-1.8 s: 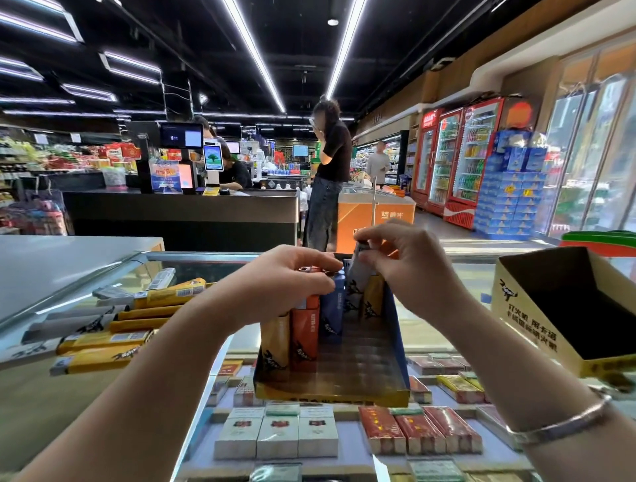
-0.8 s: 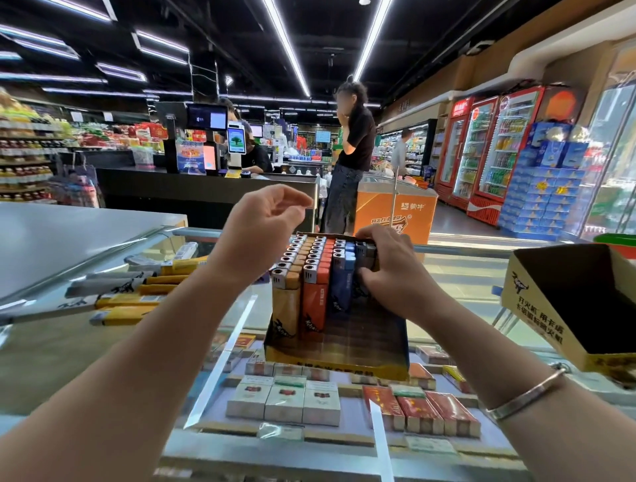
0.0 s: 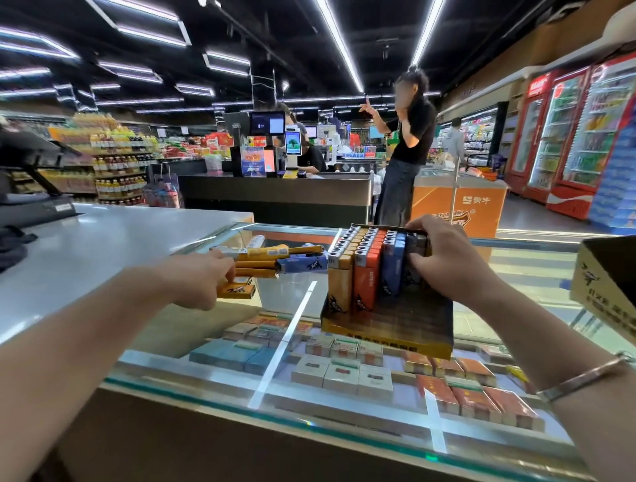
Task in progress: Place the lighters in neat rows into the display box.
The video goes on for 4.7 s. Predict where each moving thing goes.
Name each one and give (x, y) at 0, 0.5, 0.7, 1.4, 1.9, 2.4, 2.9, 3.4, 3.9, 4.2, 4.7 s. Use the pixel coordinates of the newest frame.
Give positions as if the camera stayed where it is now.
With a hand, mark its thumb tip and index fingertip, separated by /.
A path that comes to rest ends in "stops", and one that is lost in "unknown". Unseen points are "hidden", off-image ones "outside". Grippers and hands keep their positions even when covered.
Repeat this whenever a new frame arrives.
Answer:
yellow lighter: hidden hidden hidden hidden hidden hidden hidden (399, 175) (392, 190) (382, 188) (442, 201)
yellow lighter: hidden hidden hidden hidden hidden hidden hidden (372, 164) (369, 201) (363, 203) (360, 203)
yellow lighter: (235, 291) (248, 297) (247, 273) (265, 282) (270, 278) (270, 276) (292, 258) (367, 166) (352, 183) (341, 183) (340, 195)
left hand: (212, 302)/(241, 279) (251, 306)/(253, 302) (229, 273)/(242, 277) (271, 287)/(265, 284) (267, 283)/(272, 278) (272, 292)/(277, 281) (298, 280)/(304, 250) (400, 174)/(394, 155) (394, 177)/(391, 174) (385, 169)/(384, 178) (370, 164)/(376, 172)
right hand: (409, 249)/(405, 226) (409, 251)/(405, 227) (408, 251)/(404, 226) (410, 250)/(406, 224) (408, 248)/(404, 222) (406, 248)/(403, 223) (406, 248)/(403, 222) (403, 246)/(401, 221) (398, 232)/(391, 202) (379, 224)/(385, 189) (460, 183)/(468, 165)

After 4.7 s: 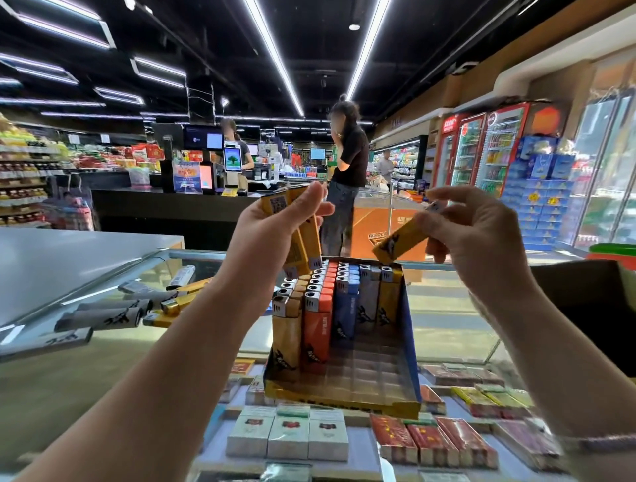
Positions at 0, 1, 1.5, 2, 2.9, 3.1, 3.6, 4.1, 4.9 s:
yellow lighter: (405, 237) (390, 302) (390, 307) (390, 315) (390, 315) hidden hidden hidden hidden
yellow lighter: (309, 235) (332, 220) (336, 221) (342, 224) (387, 285) (390, 298) (392, 311) stops
yellow lighter: (286, 232) (284, 239) (286, 240) (289, 238) (305, 251) (309, 250) (309, 252) (334, 239) (391, 263)
left hand: (321, 191)/(326, 198) (311, 199)/(313, 210) (315, 199)/(316, 210) (319, 198)/(322, 212) (294, 182)/(320, 224) (295, 182)/(319, 224) (302, 186)/(315, 230) (329, 202)/(323, 221) (365, 309)/(376, 268)
right hand: (414, 213)/(421, 194) (377, 277)/(375, 269) (378, 282)/(380, 276) (360, 258)/(361, 211) (373, 257)/(360, 246) (375, 272)/(371, 262) (371, 290)/(374, 284) (342, 277)/(342, 228) (387, 234)/(387, 222)

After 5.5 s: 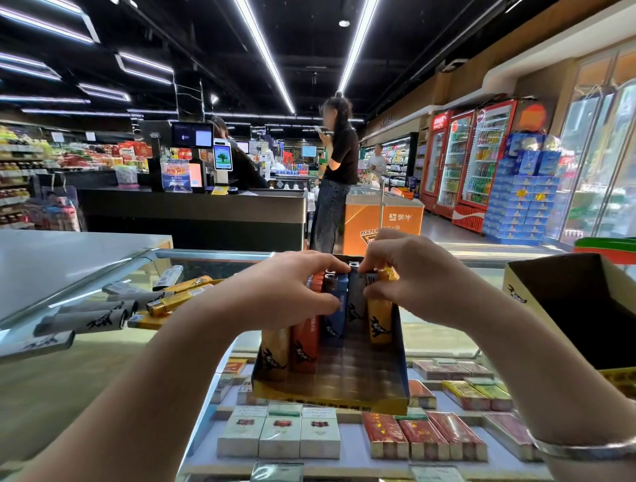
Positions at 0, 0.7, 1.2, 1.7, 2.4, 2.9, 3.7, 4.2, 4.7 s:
yellow lighter: (380, 310) (381, 315) (380, 325) stops
blue lighter: hidden hidden hidden hidden hidden hidden hidden (208, 326) (309, 229)
yellow lighter: hidden hidden hidden hidden hidden hidden hidden (237, 280) (265, 198)
yellow lighter: hidden hidden hidden (187, 320) (175, 313) (209, 312) (238, 302) (222, 280) (250, 209)
left hand: (345, 297)/(359, 264) (347, 296)/(360, 265) (268, 222)/(284, 220) (193, 298)/(192, 287) (160, 314)/(183, 311) (211, 319)/(204, 317) (250, 315)/(234, 303) (247, 299)/(235, 302) (306, 206)/(292, 208)
right hand: (355, 293)/(355, 278) (346, 310)/(340, 269) (345, 293)/(334, 259) (348, 290)/(334, 260) (350, 289)/(334, 258) (349, 289)/(333, 258) (349, 287)/(333, 256) (346, 286)/(332, 255) (344, 279)/(330, 258)

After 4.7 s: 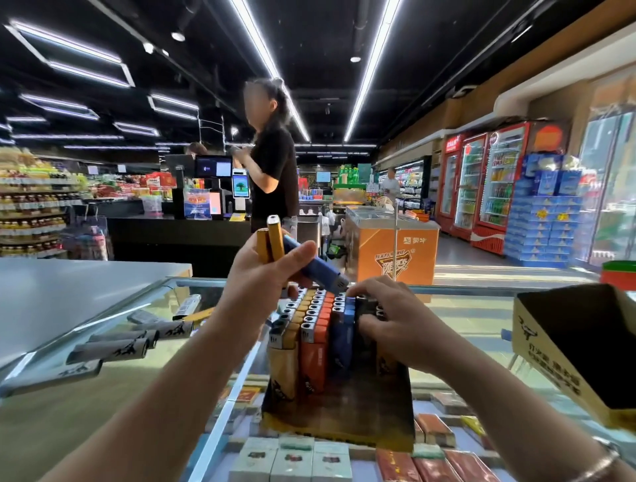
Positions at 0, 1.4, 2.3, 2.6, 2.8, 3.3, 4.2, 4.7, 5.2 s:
blue lighter: (316, 268) (343, 326) (336, 352) stops
yellow lighter: (276, 238) (290, 252) (275, 257) (282, 262) (301, 269) (342, 246) (384, 351) (385, 357) (383, 361)
yellow lighter: (263, 247) (279, 263) (255, 264) (262, 272) (276, 277) (275, 279) (291, 294) (307, 295) (318, 283)
left hand: (314, 245)/(302, 246) (308, 254)/(313, 247) (289, 238)/(292, 250) (296, 245)/(300, 267) (315, 256)/(320, 272) (292, 239)/(309, 261) (289, 239)/(303, 273) (313, 259)/(307, 269) (315, 262)/(304, 261)
right hand: (352, 312)/(338, 291) (345, 297)/(339, 285) (326, 320)/(320, 316) (324, 305)/(326, 289) (314, 310)/(319, 286) (375, 248)/(366, 239) (374, 330)/(366, 319) (365, 331)/(370, 326) (327, 297)/(330, 271)

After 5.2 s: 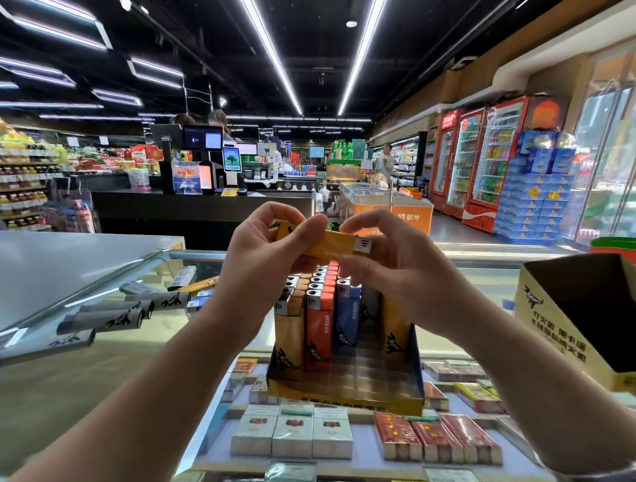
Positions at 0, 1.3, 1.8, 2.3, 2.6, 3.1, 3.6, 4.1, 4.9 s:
yellow lighter: (328, 244) (396, 321) (398, 328) (387, 328) stops
blue lighter: hidden hidden hidden hidden hidden hidden (239, 303) (238, 289) (237, 297)
left hand: (324, 222)/(310, 223) (357, 306)/(369, 276) (357, 305)/(367, 276) (353, 272)/(353, 272) (303, 219)/(312, 238) (243, 237)/(258, 228) (233, 313)/(229, 307) (220, 283)/(226, 283) (231, 303)/(227, 289)
right hand: (336, 262)/(338, 234) (381, 304)/(376, 293) (378, 317)/(375, 301) (356, 311)/(359, 262) (352, 299)/(356, 264) (339, 278)/(350, 259) (341, 279)/(349, 262) stops

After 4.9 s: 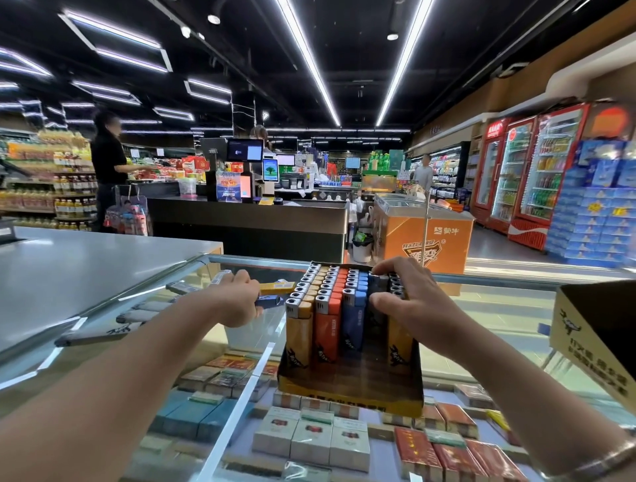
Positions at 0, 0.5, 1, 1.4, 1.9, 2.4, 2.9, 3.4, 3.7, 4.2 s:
yellow lighter: (275, 288) (275, 288) (275, 267) (275, 249) (331, 237) (374, 237) (396, 305) (398, 335) (403, 336) (401, 344)
blue lighter: hidden (268, 281) (286, 290) (266, 235) (306, 234) (312, 246) (327, 256) (333, 255) (337, 251) (340, 242)
blue lighter: (266, 301) (259, 286) (277, 296) (257, 233) (287, 223) (293, 232) (293, 233) (291, 233) stops
left hand: (261, 307)/(257, 293) (255, 302)/(259, 293) (264, 299)/(272, 306) (290, 248)/(284, 245) (346, 238)/(322, 212) (334, 227)/(333, 228) (321, 223)/(329, 241) (319, 222)/(326, 242) (318, 222)/(327, 240) (318, 220)/(327, 233)
right hand: (366, 293)/(369, 273) (366, 294)/(367, 275) (363, 294)/(365, 276) (362, 293)/(364, 276) (357, 274)/(357, 244) (398, 242)/(401, 226) (386, 285)/(376, 266) (391, 313)/(390, 306) (396, 315)/(398, 310) (372, 281)/(383, 285)

